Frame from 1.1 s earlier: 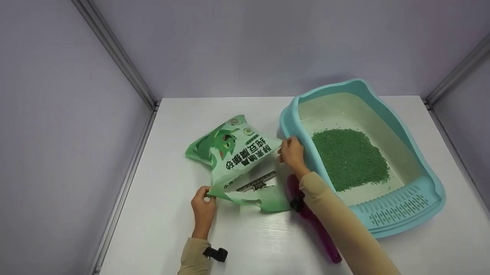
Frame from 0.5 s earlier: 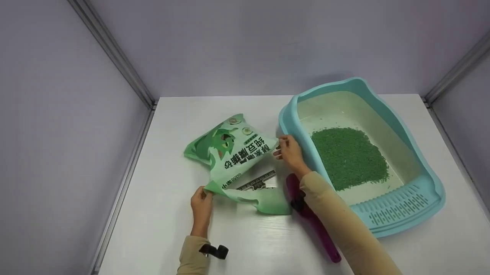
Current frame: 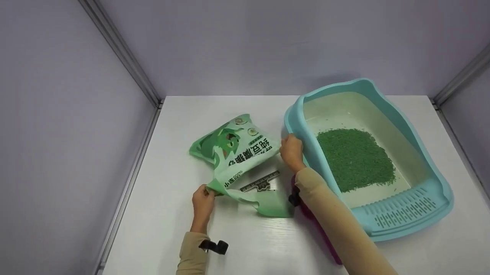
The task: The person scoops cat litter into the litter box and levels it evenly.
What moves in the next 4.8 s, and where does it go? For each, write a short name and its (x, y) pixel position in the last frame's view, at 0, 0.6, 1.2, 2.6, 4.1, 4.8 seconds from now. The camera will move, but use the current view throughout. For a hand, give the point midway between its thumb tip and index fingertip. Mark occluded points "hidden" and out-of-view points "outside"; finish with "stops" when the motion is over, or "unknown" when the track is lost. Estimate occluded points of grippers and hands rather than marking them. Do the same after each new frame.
wide metal bag clip: (260, 183) (260, 183) (260, 183) (259, 182) (257, 176) (249, 176)
right hand: (284, 141) (286, 138) (282, 156) (264, 182) (260, 178) (255, 178)

